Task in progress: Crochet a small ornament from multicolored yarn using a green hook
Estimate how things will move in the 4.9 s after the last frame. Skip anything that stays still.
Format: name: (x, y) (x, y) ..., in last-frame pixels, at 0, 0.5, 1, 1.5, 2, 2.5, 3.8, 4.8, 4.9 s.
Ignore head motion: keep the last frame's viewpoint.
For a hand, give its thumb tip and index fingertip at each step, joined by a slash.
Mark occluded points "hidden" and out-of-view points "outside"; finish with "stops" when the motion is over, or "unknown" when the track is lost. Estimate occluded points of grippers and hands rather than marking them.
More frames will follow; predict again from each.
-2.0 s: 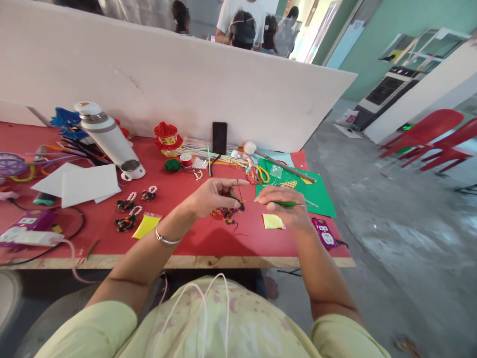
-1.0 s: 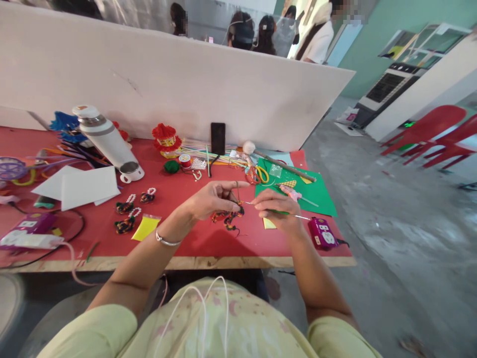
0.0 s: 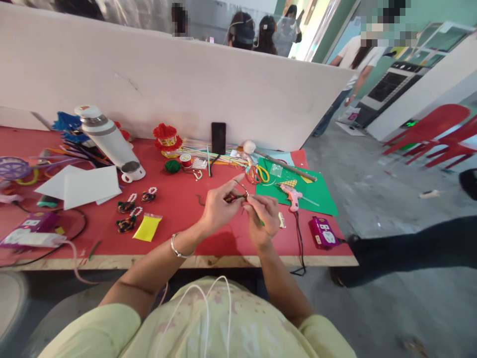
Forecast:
green crochet hook: (256, 216) (269, 213) (282, 212) (269, 207) (270, 202) (270, 202) (270, 203) (265, 214) (265, 213)
multicolored yarn crochet piece: (234, 198) (227, 212) (225, 211) (237, 208) (239, 206) (239, 204) (240, 205) stops
left hand: (246, 201)/(244, 176) (236, 204)/(242, 186) (234, 207)/(243, 192) (246, 203)/(249, 188) (246, 195)/(242, 196) (246, 194)/(243, 194) (247, 194)/(245, 196) (248, 199)/(248, 187) (248, 201)/(248, 188)
right hand: (245, 207)/(246, 200) (251, 213)/(251, 204) (261, 214)/(258, 207) (258, 202)/(254, 201) (265, 197)/(262, 196) (266, 196)/(262, 196) (264, 196)/(261, 196) (251, 203)/(253, 199) (251, 203)/(252, 199)

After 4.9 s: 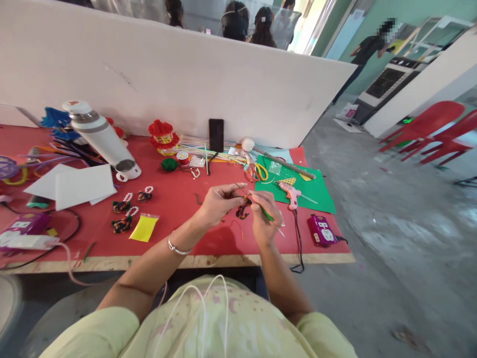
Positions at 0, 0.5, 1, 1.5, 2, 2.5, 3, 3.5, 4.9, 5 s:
green crochet hook: (266, 214) (259, 210) (268, 197) (273, 194) (256, 212) (258, 205) (263, 197) (265, 196) (274, 191) (277, 191)
multicolored yarn crochet piece: (242, 207) (234, 198) (231, 206) (229, 207) (233, 201) (228, 199) (242, 200) (246, 203) (237, 202) (237, 202)
left hand: (249, 201)/(248, 187) (244, 199)/(244, 181) (242, 203)/(244, 188) (240, 201)/(242, 188) (240, 193)/(241, 181) (233, 193)/(236, 179) (243, 196)/(242, 176) (248, 194)/(245, 176) (245, 195)/(245, 180) (245, 196)/(246, 180)
right hand: (252, 203)/(252, 199) (244, 202)/(246, 196) (261, 197)/(254, 196) (256, 197)/(253, 198) (242, 203)/(239, 198) (244, 200)/(238, 197) (255, 189)/(248, 189) (250, 190)/(251, 186) (259, 189)/(254, 190) (260, 189)/(255, 190)

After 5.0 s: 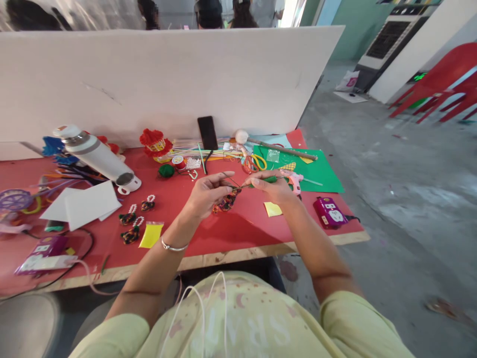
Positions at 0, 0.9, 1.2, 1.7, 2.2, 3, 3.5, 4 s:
green crochet hook: (268, 180) (250, 207) (249, 206) (247, 210) (268, 191) (255, 197) (243, 209) (253, 207)
multicolored yarn crochet piece: (230, 198) (227, 197) (227, 199) (223, 207) (227, 209) (227, 201) (223, 200) (220, 209)
left hand: (236, 190)/(236, 175) (234, 185)/(230, 171) (231, 187)/(231, 174) (228, 190)/(232, 177) (231, 200)/(237, 187) (237, 194)/(223, 161) (234, 193)/(212, 159) (226, 198)/(221, 166)
right hand: (250, 181)/(247, 183) (236, 198)/(232, 191) (235, 200)/(230, 194) (232, 201)/(228, 196) (252, 195)/(246, 198) (240, 193)/(236, 190) (232, 199)/(228, 192) (236, 209)/(233, 199)

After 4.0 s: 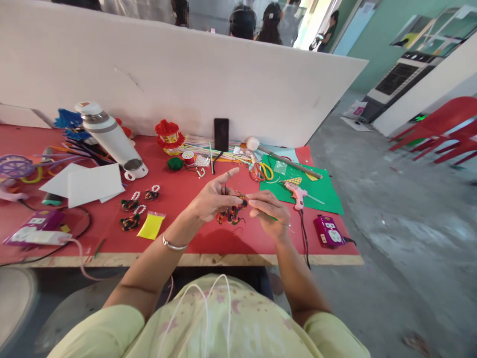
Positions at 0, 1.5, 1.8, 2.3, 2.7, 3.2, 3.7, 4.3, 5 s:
green crochet hook: (268, 215) (268, 207) (269, 207) (268, 207) (271, 206) (274, 208) (275, 209) (269, 208) (279, 196)
multicolored yarn crochet piece: (233, 211) (235, 205) (233, 204) (234, 203) (237, 203) (238, 203) (240, 203) (238, 200) (236, 207)
left hand: (243, 201)/(238, 169) (244, 190)/(240, 166) (241, 185)/(235, 166) (241, 184)/(232, 162) (247, 192)/(235, 164) (248, 190)/(235, 162) (249, 192)/(237, 165) (249, 196)/(224, 161) (247, 201)/(239, 168)
right hand: (249, 213)/(250, 204) (257, 201)/(251, 196) (256, 201)/(251, 198) (257, 199)/(253, 196) (262, 198)/(256, 195) (265, 200)/(258, 197) (266, 200)/(260, 196) (256, 200)/(251, 196) (266, 198)/(260, 199)

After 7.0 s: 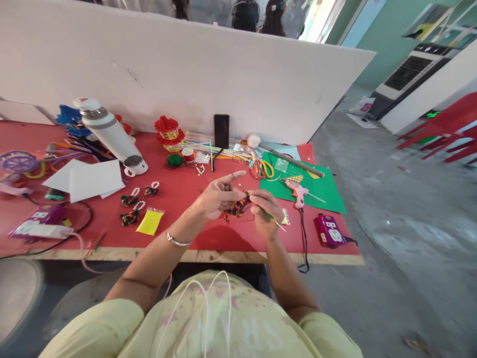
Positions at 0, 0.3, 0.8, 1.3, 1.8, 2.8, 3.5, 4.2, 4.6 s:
green crochet hook: (268, 214) (269, 213) (279, 214) (261, 216) (274, 215) (275, 201) (259, 222) (263, 207) (253, 220)
multicolored yarn crochet piece: (238, 206) (233, 209) (230, 209) (240, 197) (230, 211) (236, 211) (237, 209) (239, 204) (238, 212)
left hand: (247, 196)/(246, 173) (242, 196)/(245, 176) (241, 200)/(247, 181) (254, 197)/(249, 174) (239, 200)/(244, 188) (244, 208)/(249, 191) (243, 199)/(247, 188) (243, 198)/(247, 188) (248, 198)/(249, 189)
right hand: (248, 209)/(248, 198) (251, 213)/(250, 201) (259, 218)/(255, 207) (250, 204)/(251, 196) (255, 216)/(255, 205) (262, 203)/(255, 201) (244, 213)/(242, 208) (254, 201)/(249, 199) (244, 207)/(244, 202)

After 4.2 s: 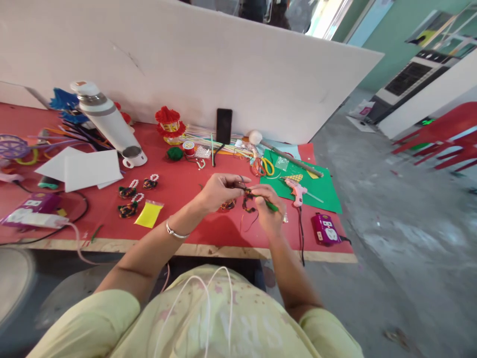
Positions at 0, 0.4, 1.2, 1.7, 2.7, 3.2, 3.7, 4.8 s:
green crochet hook: (267, 203) (256, 215) (279, 208) (285, 208) (273, 220) (278, 222) (288, 217) (278, 214)
multicolored yarn crochet piece: (243, 199) (241, 208) (228, 209) (228, 210) (235, 203) (232, 213) (231, 214) (228, 211)
left hand: (248, 194)/(251, 183) (253, 193)/(252, 185) (240, 202)/(247, 191) (242, 203)/(249, 192) (248, 201)/(250, 181) (243, 204)/(252, 189) (242, 205)/(252, 193) (241, 203)/(248, 190)
right hand: (258, 197)/(253, 194) (247, 203)/(248, 198) (264, 211)/(255, 207) (274, 204)/(261, 205) (258, 216)/(250, 209) (261, 222)/(254, 214) (274, 214)/(263, 213) (259, 217)/(259, 203)

